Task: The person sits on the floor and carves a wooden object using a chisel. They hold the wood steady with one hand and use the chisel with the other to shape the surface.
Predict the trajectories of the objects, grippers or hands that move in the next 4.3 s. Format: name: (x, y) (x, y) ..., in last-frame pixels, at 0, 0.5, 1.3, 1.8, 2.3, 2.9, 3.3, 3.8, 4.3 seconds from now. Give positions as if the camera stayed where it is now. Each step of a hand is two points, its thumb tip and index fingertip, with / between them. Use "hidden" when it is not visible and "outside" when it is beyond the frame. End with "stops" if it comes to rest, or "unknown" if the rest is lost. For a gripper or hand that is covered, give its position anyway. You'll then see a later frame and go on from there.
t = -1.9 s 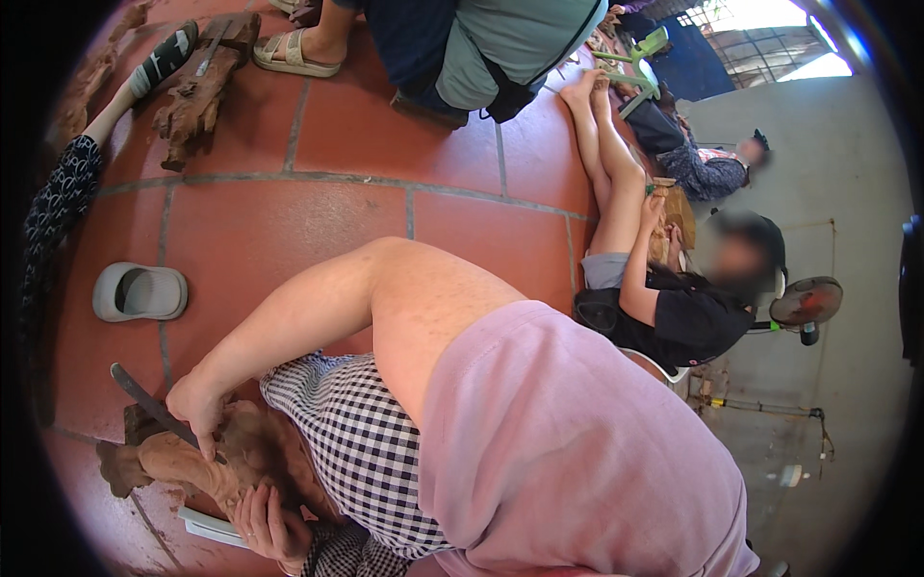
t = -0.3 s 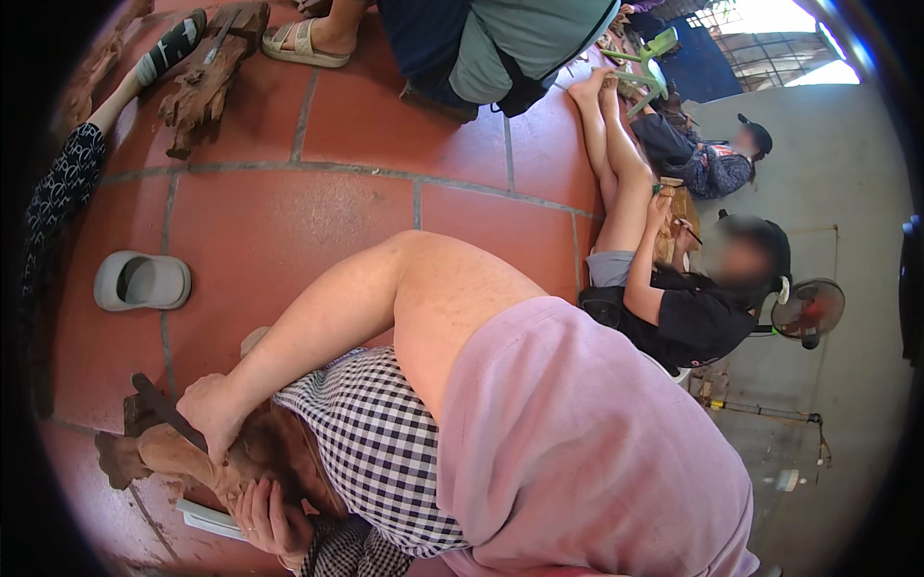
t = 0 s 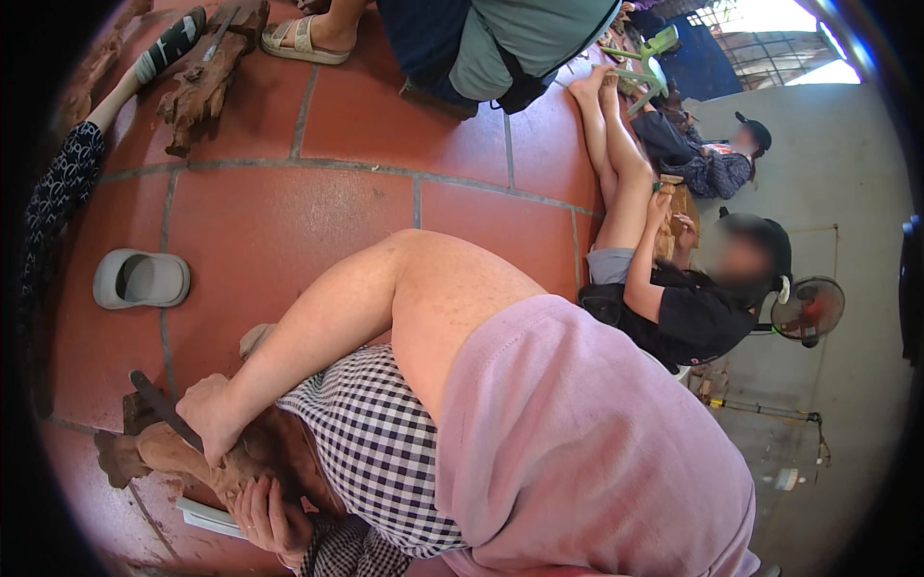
flat metal carving blade: (165, 408) (171, 416) (170, 408) (166, 402) (184, 318) (199, 383) (184, 371) (182, 365) (181, 356)
left hand: (272, 500)/(267, 481) (272, 500)/(267, 481) (272, 498)/(268, 482) (290, 493)/(274, 479) (284, 489)/(276, 472) stops
right hand: (224, 466)/(212, 436) (224, 472)/(214, 440) (222, 468)/(213, 448) (224, 459)/(219, 440) (196, 399)/(198, 385) (226, 450)/(217, 433) (216, 436)/(217, 421) (210, 429)/(212, 417) (209, 426)/(210, 414)

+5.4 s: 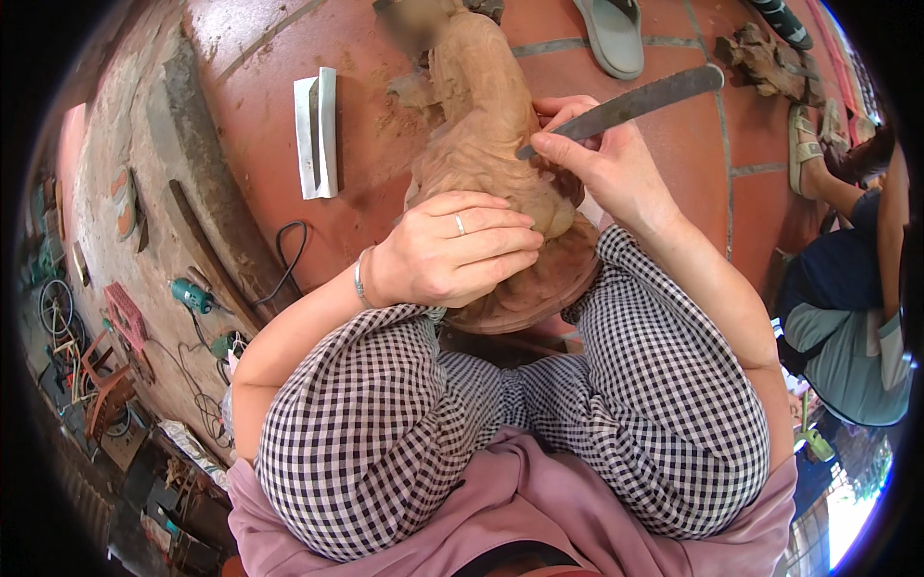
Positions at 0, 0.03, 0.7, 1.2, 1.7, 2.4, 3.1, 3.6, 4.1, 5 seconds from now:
flat metal carving blade: (622, 108) (626, 105) (627, 103) (619, 120) (629, 121) (638, 123) (625, 126) (624, 127) (621, 126) (627, 103)

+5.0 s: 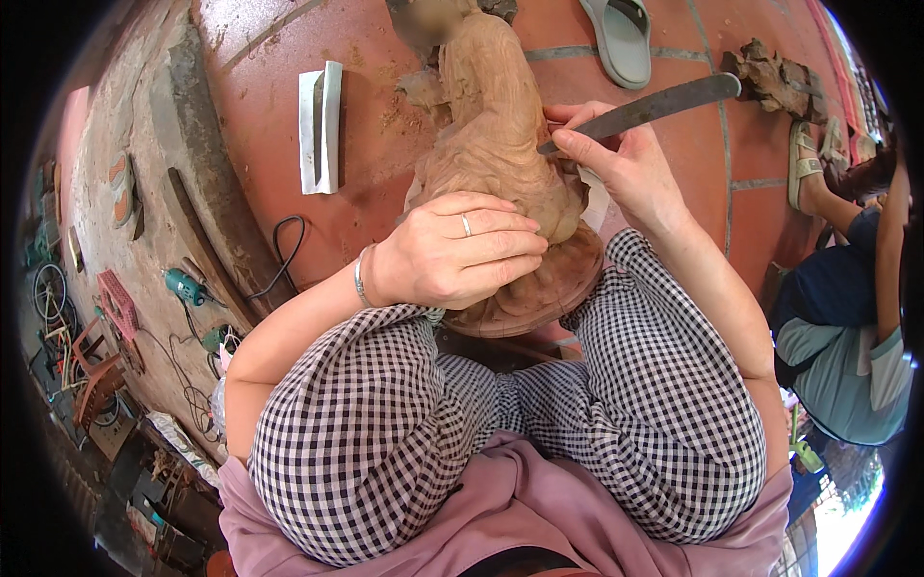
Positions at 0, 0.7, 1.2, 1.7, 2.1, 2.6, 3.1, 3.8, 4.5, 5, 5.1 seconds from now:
flat metal carving blade: (641, 111) (647, 144) (452, 83) (423, 64) (423, 60) (428, 83) (634, 95) (603, 142) (607, 85) (665, 302) (688, 375)
carved wooden statue: (491, 156) (484, 158) (478, 161) (472, 159) (465, 154) (467, 159) (473, 156) (476, 149) (489, 160) (477, 155) (488, 162)
left hand: (502, 263)/(531, 253) (479, 265)/(494, 254) (485, 271)/(495, 269) (487, 265)/(487, 262) (483, 265)/(483, 263) (482, 273)/(486, 271) (484, 268)/(491, 259) (478, 261)/(487, 257) (458, 256)/(470, 249) (415, 235)/(453, 231) (414, 226)/(455, 224)
right hand: (550, 140)/(551, 133) (553, 166)/(551, 150) (503, 153)/(489, 147) (485, 142)/(463, 130) (483, 149)/(456, 133) (482, 153)/(462, 136) (536, 129)/(550, 123) (505, 167)/(524, 158) (545, 126)/(549, 120) (709, 340)/(735, 316) (709, 398)/(739, 374)

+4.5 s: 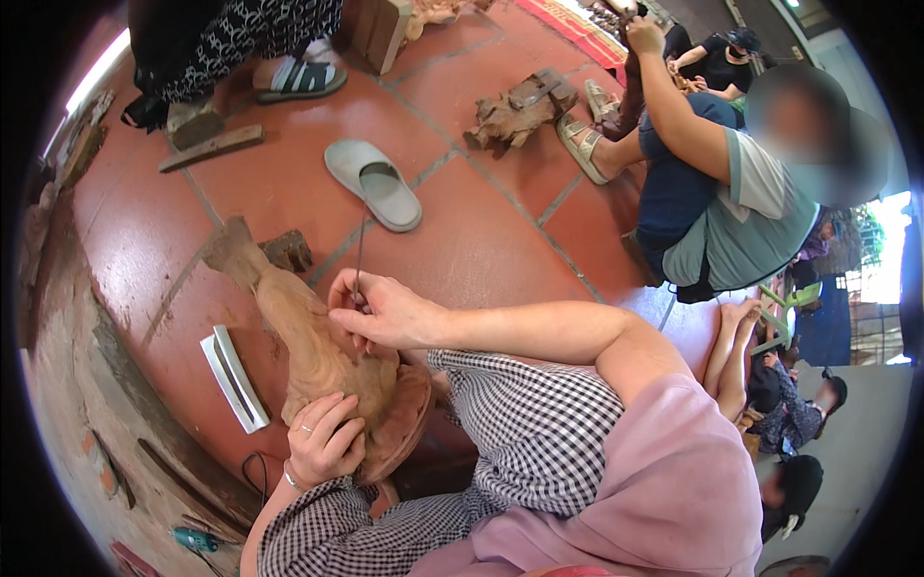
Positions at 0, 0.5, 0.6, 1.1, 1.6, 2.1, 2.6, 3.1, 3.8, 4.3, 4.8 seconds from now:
flat metal carving blade: (358, 267) (407, 385) (444, 412) (540, 332) (447, 315) (420, 313) (417, 306) (412, 312) (419, 323) (403, 312) (404, 301)
carved wooden statue: (326, 361) (324, 359) (333, 361) (332, 359) (327, 368) (326, 358) (320, 355) (332, 401) (329, 360) (325, 336) (332, 346)
left hand: (355, 430)/(357, 421) (328, 432)/(346, 415) (324, 426)/(343, 411) (325, 426)/(338, 405) (332, 430)/(346, 404) (332, 430)/(349, 404) (334, 428)/(353, 409) (334, 463)/(317, 462) (375, 469)/(383, 424) (435, 456)/(445, 430) (436, 456)/(440, 437)
right hand: (338, 322)/(341, 314) (487, 376)/(487, 349) (519, 408)/(518, 379) (521, 380)/(490, 381) (435, 338)/(424, 337) (416, 320)/(409, 280) (441, 296)/(416, 294) (421, 295)/(413, 303) (422, 296)/(412, 319) (374, 318)/(369, 304) (361, 332)/(355, 321)

